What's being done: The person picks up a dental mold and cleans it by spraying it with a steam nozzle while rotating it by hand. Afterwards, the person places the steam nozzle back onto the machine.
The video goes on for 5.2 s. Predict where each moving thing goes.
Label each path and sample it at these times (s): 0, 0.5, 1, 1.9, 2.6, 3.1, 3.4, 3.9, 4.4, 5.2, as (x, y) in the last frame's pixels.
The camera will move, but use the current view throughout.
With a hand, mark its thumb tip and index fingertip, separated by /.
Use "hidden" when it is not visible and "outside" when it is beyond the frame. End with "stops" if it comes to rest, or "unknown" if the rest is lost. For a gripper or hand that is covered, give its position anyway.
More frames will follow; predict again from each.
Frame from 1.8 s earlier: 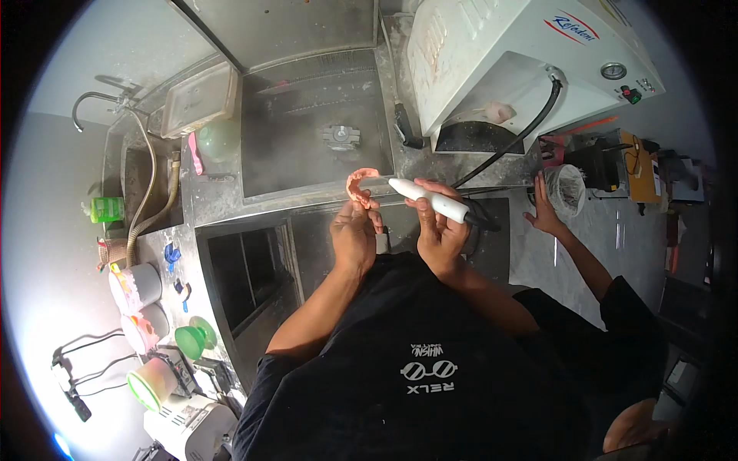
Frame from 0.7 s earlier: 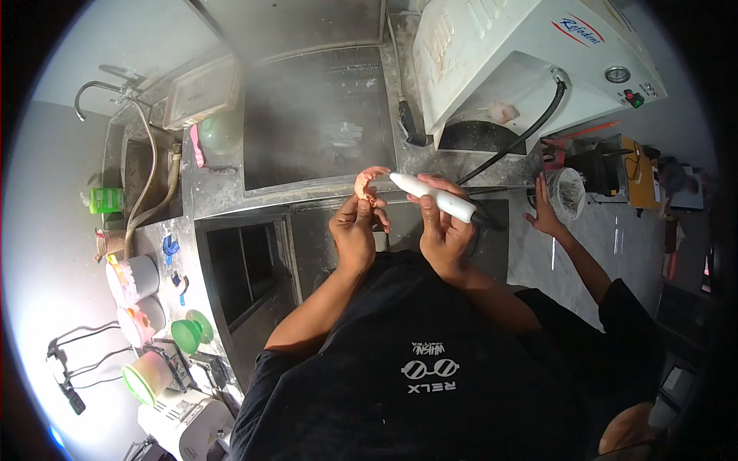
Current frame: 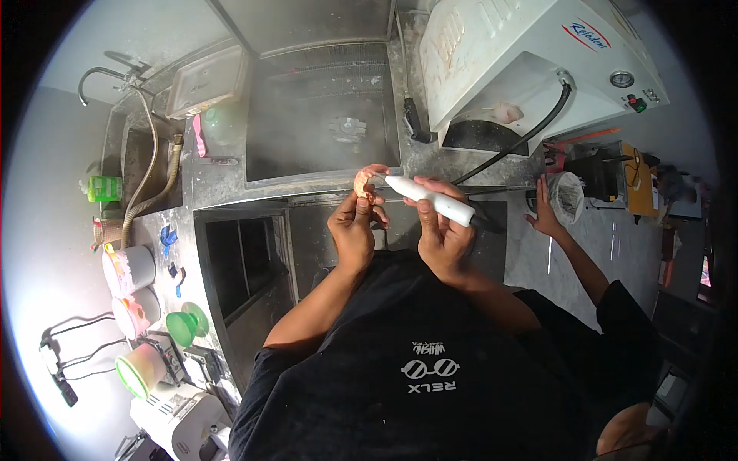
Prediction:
white steam nozzle with black hose: (430, 199) (425, 203) (433, 197) (428, 198) (428, 201) (430, 203) (431, 203) (443, 217) (439, 225) (416, 225)
left hand: (363, 191)/(375, 185) (361, 192)/(374, 188) (357, 194)/(371, 190) (362, 196)/(373, 192) (364, 197)/(376, 195) (364, 198)/(376, 196) (364, 199)/(376, 196) (365, 206)/(378, 202) (366, 208)/(382, 203) (366, 212)/(380, 209)
right hand: (418, 199)/(426, 181) (414, 203)/(422, 184) (420, 197)/(429, 179) (416, 198)/(424, 181) (419, 201)/(426, 184) (419, 202)/(427, 186) (418, 203)/(427, 187) (438, 218)/(447, 193) (430, 228)/(445, 206) (403, 226)/(416, 205)

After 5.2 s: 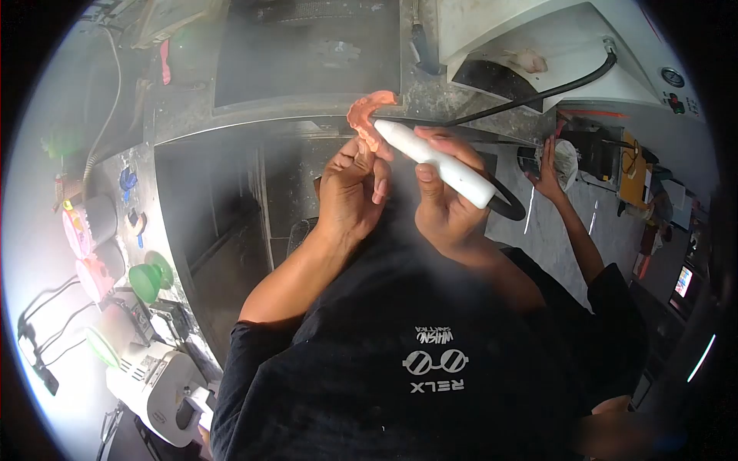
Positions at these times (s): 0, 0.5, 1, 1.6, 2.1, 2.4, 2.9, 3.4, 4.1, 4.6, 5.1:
pink dental mold: (362, 115) (327, 106) (338, 101) (276, 91) (294, 78) (296, 100) (307, 82) (345, 73) (357, 78) stops
white steam nozzle with black hose: (435, 161) (479, 148) (483, 134) (501, 127) (487, 114) (478, 109) (476, 103) (438, 107) (419, 108) (411, 107) (405, 106)
left hand: (362, 139)/(380, 138) (333, 119)/(349, 117) (328, 116)/(345, 108) (262, 85)/(280, 88) (296, 86)/(291, 85) (281, 90)/(286, 100) (302, 95)/(296, 94) (340, 90)/(337, 91) (360, 96)/(358, 102) stops
right hand: (417, 161)/(438, 136) (472, 150)/(490, 124) (481, 132)/(488, 109) (501, 122)/(506, 106) (484, 108)/(491, 93) (476, 103)/(482, 87) (471, 98)/(477, 83) (428, 105)/(438, 88) (403, 106)/(418, 87) (390, 105)/(405, 87) (388, 104)/(402, 85)

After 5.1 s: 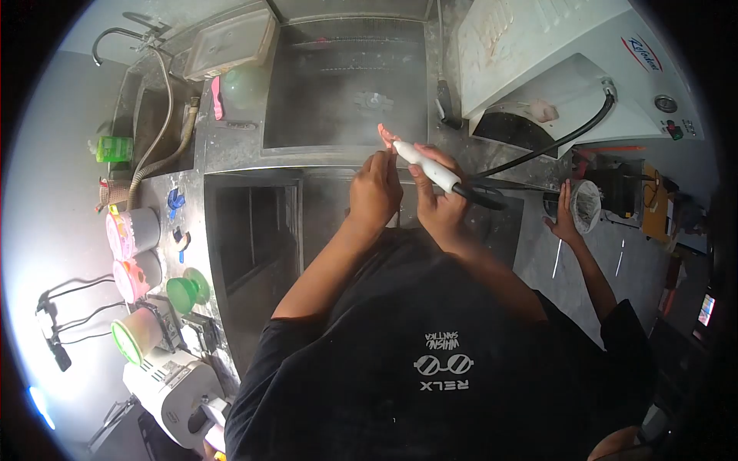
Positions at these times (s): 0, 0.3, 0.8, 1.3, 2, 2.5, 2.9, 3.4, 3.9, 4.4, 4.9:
left hand: (392, 157)/(392, 156) (393, 154)/(390, 157) (390, 162)/(391, 157) (384, 157)/(385, 150) (381, 157)/(364, 161) (385, 159)/(368, 166) (382, 156)/(365, 163) (386, 157)/(365, 160) (382, 157)/(362, 160) stops

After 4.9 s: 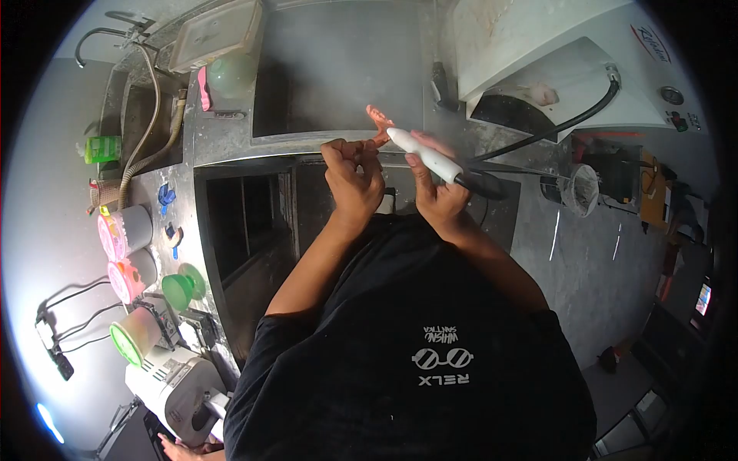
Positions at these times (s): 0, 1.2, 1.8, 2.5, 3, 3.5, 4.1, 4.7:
pink dental mold: (379, 121) (380, 121) (380, 120) (378, 124) (376, 129) (378, 126) (377, 126) (349, 122)
white steam nozzle with black hose: (426, 154) (423, 152) (423, 153) (422, 157) (426, 161) (428, 164) (428, 165) (479, 142)
left hand: (371, 142)/(352, 145) (371, 141)/(350, 149) (373, 143)/(351, 151) (370, 146)/(349, 155) (370, 146)/(351, 154) (371, 145)/(356, 153) (370, 145)/(359, 156) (333, 134)/(327, 129)
right hand: (410, 153)/(422, 136) (408, 152)/(420, 133) (408, 151)/(421, 134) (407, 154)/(420, 137) (412, 158)/(425, 141) (415, 160)/(427, 144) (411, 161)/(427, 143) (467, 134)/(478, 125)

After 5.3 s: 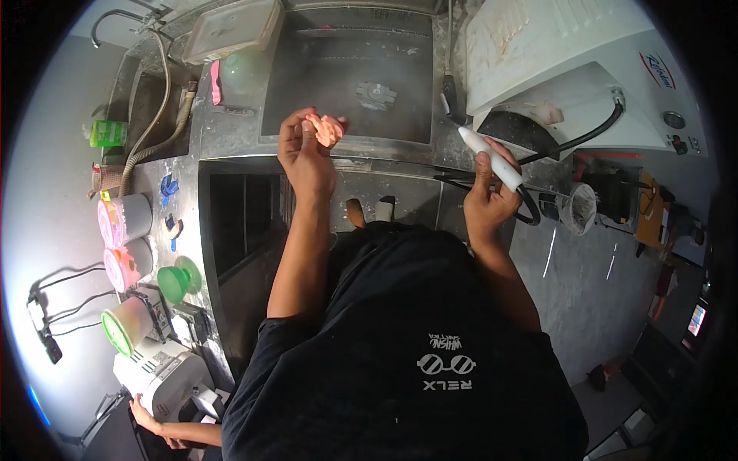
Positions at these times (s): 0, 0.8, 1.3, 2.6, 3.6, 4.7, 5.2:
pink dental mold: (326, 129) (336, 127) (344, 118) (372, 113) (375, 116) (309, 160) (308, 158)
white steam nozzle with black hose: (490, 158) (484, 152) (473, 150) (509, 174) (434, 161) (345, 172) (340, 163)
left hand: (311, 118)/(315, 108) (343, 132)/(320, 103) (339, 124)/(342, 108) (386, 130)/(398, 126) (385, 136)/(401, 134) (318, 167)/(337, 165) (319, 161)/(336, 158)
right hand: (480, 150)/(489, 142) (478, 145)/(487, 132) (468, 150)/(485, 128) (500, 170)/(519, 153) (414, 159)/(434, 138) (332, 177)/(338, 157) (327, 168)/(333, 148)

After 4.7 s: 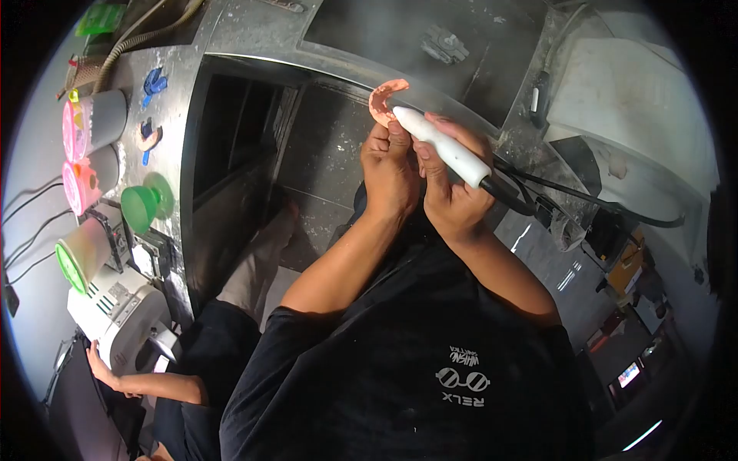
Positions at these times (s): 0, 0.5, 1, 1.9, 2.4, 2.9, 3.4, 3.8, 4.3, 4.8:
pink dental mold: (381, 99) (379, 94) (403, 87) (472, 114) (484, 111) (472, 101) (471, 99) (456, 92) (409, 88) (417, 90)
white steam nozzle with black hose: (442, 144) (443, 131) (482, 124) (578, 194) (537, 175) (528, 165) (527, 160) (558, 166) (561, 163) (567, 168)
left hand: (393, 114)/(414, 120) (396, 106)/(416, 110) (412, 104)/(426, 111) (442, 116)/(467, 140) (461, 114)/(480, 141) (448, 105)/(473, 129) (447, 102)/(468, 129) (441, 101)/(460, 120) (407, 95)/(415, 111) (301, 102)/(315, 94)
right hand: (419, 140)/(441, 120) (420, 127)/(442, 107) (464, 117)/(481, 101) (579, 192)/(594, 174) (530, 167)/(546, 151) (517, 155)/(536, 143) (511, 151)/(531, 140) (554, 157)/(567, 146) (558, 153)/(565, 146) (568, 163)/(569, 147)

